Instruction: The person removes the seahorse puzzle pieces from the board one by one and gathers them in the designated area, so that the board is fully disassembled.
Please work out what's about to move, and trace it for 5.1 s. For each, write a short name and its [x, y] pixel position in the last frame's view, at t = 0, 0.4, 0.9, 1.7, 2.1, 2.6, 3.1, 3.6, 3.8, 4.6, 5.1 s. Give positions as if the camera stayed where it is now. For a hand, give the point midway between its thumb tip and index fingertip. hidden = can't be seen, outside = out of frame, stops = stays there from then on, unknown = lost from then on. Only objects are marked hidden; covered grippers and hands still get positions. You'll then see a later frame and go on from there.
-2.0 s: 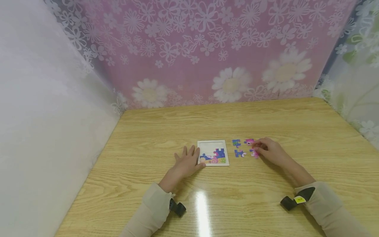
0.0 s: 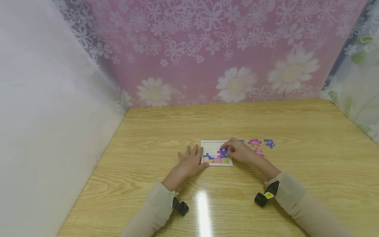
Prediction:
blue puzzle piece with pink tab: [223, 153] [224, 152] [224, 152] [225, 149] [232, 145] [244, 144] [259, 143] [273, 144] [275, 145] [276, 153] [275, 154]
right hand: [227, 151] [228, 150] [227, 150] [230, 146] [237, 143] [250, 141] [264, 140] [276, 140] [279, 142] [280, 150] [280, 151]

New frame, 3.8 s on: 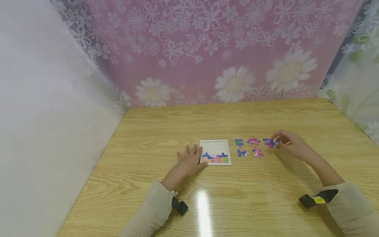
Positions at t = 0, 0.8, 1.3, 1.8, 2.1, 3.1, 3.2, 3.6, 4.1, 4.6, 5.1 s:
blue puzzle piece with pink tab: [272, 144] [273, 151] stops
right hand: [277, 141] [277, 148] [277, 149] [276, 151] [276, 150] [276, 150] [276, 150] [276, 149] [263, 144] [234, 146] [215, 149]

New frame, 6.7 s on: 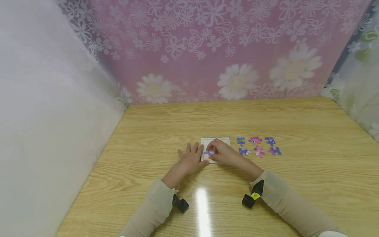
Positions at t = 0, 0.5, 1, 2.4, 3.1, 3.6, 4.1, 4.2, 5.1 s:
blue and peach corner puzzle piece: [207, 155] [208, 156] [208, 156] [221, 145] [241, 142] [245, 155] [247, 162] stops
right hand: [212, 154] [212, 154] [212, 154] [225, 142] [247, 142] [250, 152] [250, 159] stops

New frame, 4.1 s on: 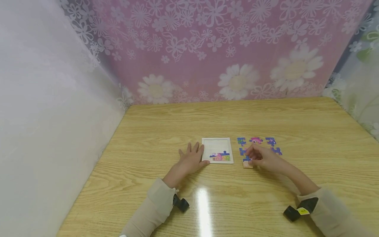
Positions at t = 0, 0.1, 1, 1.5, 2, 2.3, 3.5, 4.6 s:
right hand: [251, 159] [251, 159] [250, 160] [249, 160] [247, 153] [234, 151] [220, 156] [221, 156]

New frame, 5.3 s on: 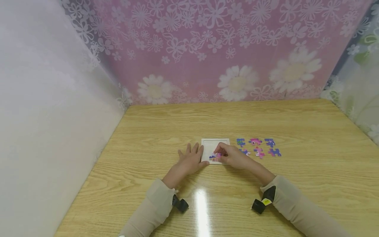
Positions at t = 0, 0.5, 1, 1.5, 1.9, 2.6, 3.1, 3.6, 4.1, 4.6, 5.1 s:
pink puzzle piece with blue tab: [217, 157] [219, 152] [232, 148] [250, 145] [260, 151] [265, 162] stops
right hand: [220, 156] [222, 151] [235, 147] [254, 145] [263, 150] [270, 160] [267, 163] stops

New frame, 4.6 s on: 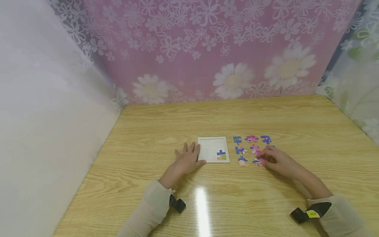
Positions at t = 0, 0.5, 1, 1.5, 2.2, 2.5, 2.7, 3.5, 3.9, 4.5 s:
right hand: [262, 160] [262, 158] [254, 150] [237, 148] [226, 153] [225, 154] stops

